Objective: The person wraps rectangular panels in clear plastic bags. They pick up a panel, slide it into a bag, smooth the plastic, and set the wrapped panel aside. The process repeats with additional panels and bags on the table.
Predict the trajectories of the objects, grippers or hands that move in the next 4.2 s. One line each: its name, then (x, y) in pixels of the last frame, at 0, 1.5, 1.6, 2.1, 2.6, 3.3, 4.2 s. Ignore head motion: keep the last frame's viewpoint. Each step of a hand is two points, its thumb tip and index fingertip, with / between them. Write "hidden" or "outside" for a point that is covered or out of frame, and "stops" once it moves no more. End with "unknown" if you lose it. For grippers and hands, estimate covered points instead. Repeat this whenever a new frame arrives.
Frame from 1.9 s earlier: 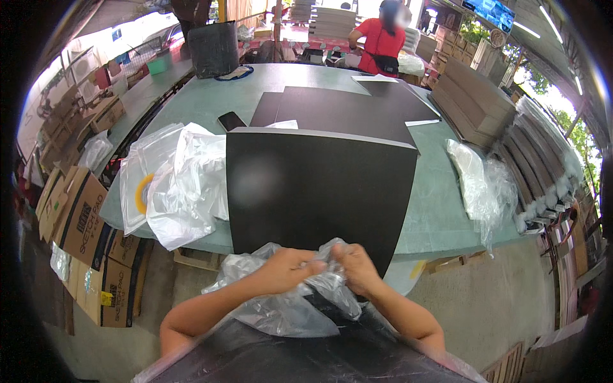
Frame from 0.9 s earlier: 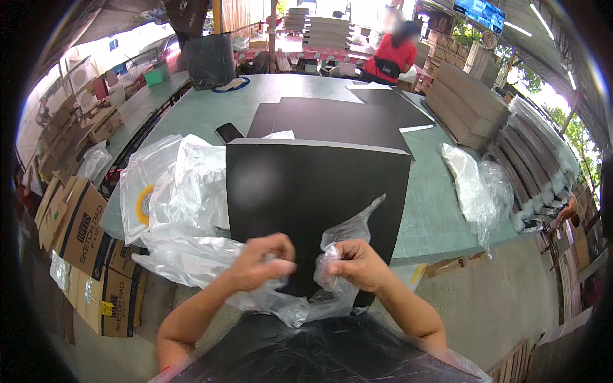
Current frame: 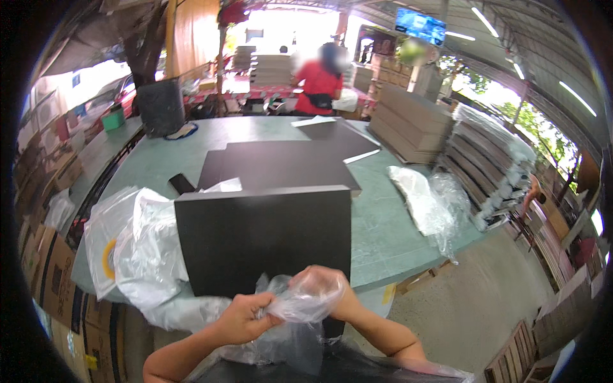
black and white rectangular panel: (266, 251) (266, 251) (266, 251) (264, 269) (265, 303) (279, 348) (292, 363)
clear plastic bag: (297, 311) (263, 315) (289, 303) (261, 218) (272, 264) (279, 346) (293, 362)
bunch of clear plastic bags: (192, 314) (150, 315) (173, 333) (205, 293) (196, 315) (249, 358) hidden
left hand: (276, 317)/(277, 313) (196, 334)/(188, 323) (226, 366)/(217, 354) (169, 226)/(179, 197) (156, 266)/(161, 247) (223, 337)/(224, 330) (231, 357)/(233, 353)
right hand: (299, 300)/(295, 286) (343, 318)/(332, 310) (359, 239)/(362, 227) (364, 210)/(350, 186) (400, 245)/(396, 226) (344, 348)/(339, 342) (345, 332)/(352, 332)

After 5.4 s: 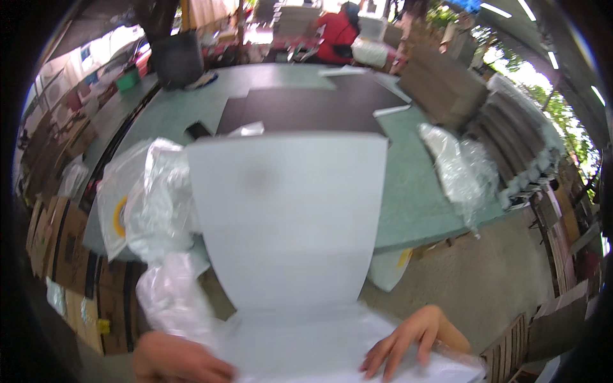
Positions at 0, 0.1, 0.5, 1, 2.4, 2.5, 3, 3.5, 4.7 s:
black and white rectangular panel: (311, 349) (305, 350) (296, 354) stops
clear plastic bag: (311, 349) (305, 350) (296, 354) stops
clear plastic bag: hidden hidden hidden (268, 265) (284, 261) (282, 262) (278, 269) (294, 266) (353, 273)
bunch of clear plastic bags: (174, 299) (205, 292) (219, 290) (226, 321) (230, 314) (231, 313) (234, 315) (182, 284) (200, 272)
left hand: (220, 379)/(240, 378) (277, 363)/(295, 362) (303, 270)/(313, 266) (262, 268)/(266, 256) (267, 252)/(259, 260) (264, 247)/(253, 253) (243, 269)/(241, 268) (294, 277)/(293, 270) (266, 332)/(274, 323)
right hand: (413, 357)/(377, 367) (364, 372)/(332, 369) (291, 304)/(281, 286) (301, 279)/(297, 272) (317, 292)/(312, 282) (320, 284)/(317, 280) (335, 233)/(335, 258) (303, 273)/(303, 255) (379, 235)/(374, 230)

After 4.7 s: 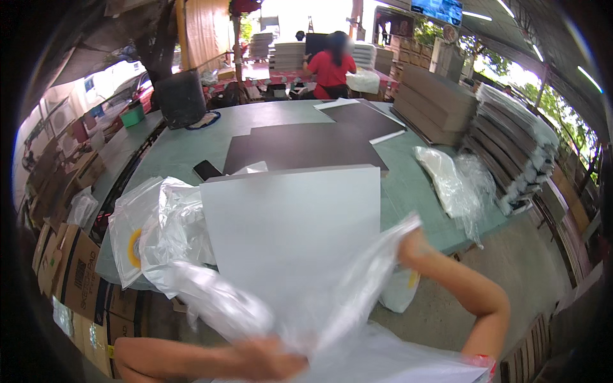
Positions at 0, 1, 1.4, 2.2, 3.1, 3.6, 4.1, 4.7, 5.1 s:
black and white rectangular panel: (295, 244) (295, 244) (287, 255) (299, 275) (363, 363) (311, 365) stops
clear plastic bag: (354, 292) (325, 272) (266, 210) (296, 262) (355, 356) (311, 365) stops
bunch of clear plastic bags: (216, 299) (218, 320) (194, 291) (189, 307) (216, 331) (287, 303) (283, 308) (277, 299) (288, 308)
left hand: (278, 351)/(286, 342) (250, 325)/(240, 318) (179, 219)/(181, 191) (179, 269)/(190, 241) (292, 371)/(296, 369) (308, 283)/(300, 247) (263, 271)/(258, 263) (300, 298)/(293, 275) (302, 291)/(297, 269)
right hand: (380, 258)/(374, 253) (406, 195)/(410, 185) (382, 198)/(369, 175) (420, 236)/(405, 213) (358, 372)/(331, 368) (296, 299)/(288, 278) (324, 301)/(316, 293) (321, 276)/(320, 287) (317, 288)/(316, 288)

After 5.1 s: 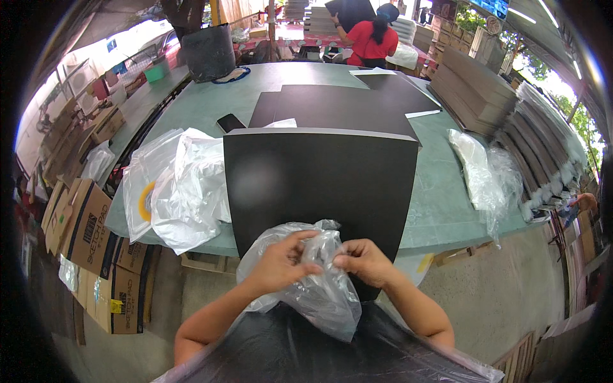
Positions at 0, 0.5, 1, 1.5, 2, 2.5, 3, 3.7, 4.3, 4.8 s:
clear plastic bag: hidden (329, 253) (353, 268) (367, 262) (330, 276) (321, 278) (316, 286) (310, 200) (324, 230) (360, 266)
bunch of clear plastic bags: (302, 280) (301, 284) (219, 307) (229, 285) (226, 287) (225, 290) (181, 241) (258, 318) (253, 276) (253, 264)
left hand: (321, 263)/(318, 238) (310, 264)/(315, 249) (152, 286)/(153, 285) (279, 302)/(278, 300) (286, 288)/(283, 267) (236, 276)/(234, 277) (251, 269)/(248, 251) (269, 304)/(279, 294) (239, 264)/(234, 255) (256, 320)/(266, 310)
right hand: (337, 262)/(335, 261) (354, 242)/(349, 244) (434, 227)/(431, 225) (454, 216)/(451, 216) (386, 240)/(378, 245) (432, 228)/(429, 233) (371, 238)/(368, 241) (366, 299)/(353, 297) (418, 272)/(414, 261) (415, 236)/(416, 219)

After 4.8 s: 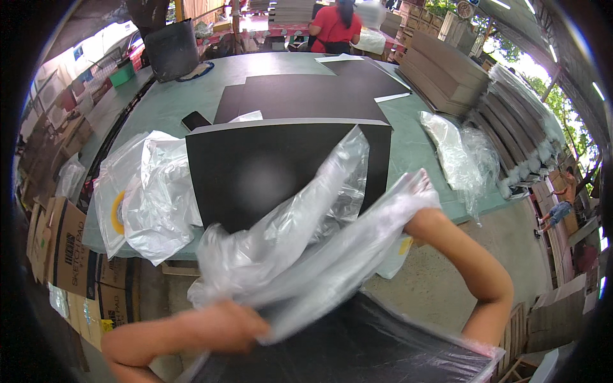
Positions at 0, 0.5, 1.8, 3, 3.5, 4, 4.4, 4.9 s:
black and white rectangular panel: (287, 196) (287, 196) (291, 236) (314, 330) (310, 347) (283, 362) (305, 355) (305, 355)
clear plastic bag: (340, 259) (304, 241) (280, 196) (312, 328) (309, 346) (281, 358) (305, 355) (305, 355)
bunch of clear plastic bags: (230, 268) (232, 281) (202, 278) (208, 327) (232, 323) (205, 335) (210, 318) (202, 283)
left hand: (242, 326)/(251, 314) (229, 302)/(229, 291) (163, 205)/(164, 176) (238, 315)/(239, 313) (249, 307)/(239, 310) (222, 307)/(223, 302) (210, 285)/(207, 282) (278, 304)/(279, 300)
right hand: (394, 222)/(393, 204) (420, 164)/(417, 152) (430, 190)/(432, 173) (365, 296)/(366, 294) (370, 287)/(371, 287) (391, 365)/(358, 362) (374, 301)/(363, 291) (330, 314)/(328, 301)

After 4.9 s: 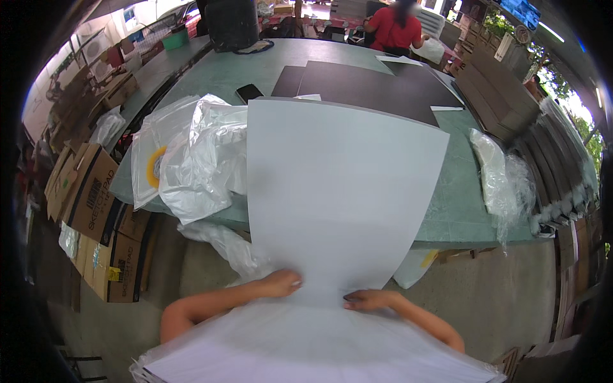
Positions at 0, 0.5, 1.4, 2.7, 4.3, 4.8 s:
clear plastic bag: hidden (301, 247) (323, 261) (364, 254) (360, 271) (373, 277)
bunch of clear plastic bags: (228, 249) (243, 250) (250, 269) (244, 242) (221, 247) (261, 291)
left hand: (298, 286)/(300, 283) (226, 162)/(233, 175) (295, 285)/(284, 280) (353, 264)/(342, 254) (331, 274)/(334, 263) (298, 287)/(305, 285)
right hand: (347, 308)/(347, 296) (347, 285)/(343, 277) (350, 246)/(348, 244) (356, 258)/(350, 245) (382, 263)/(384, 235) (373, 329)/(354, 313)

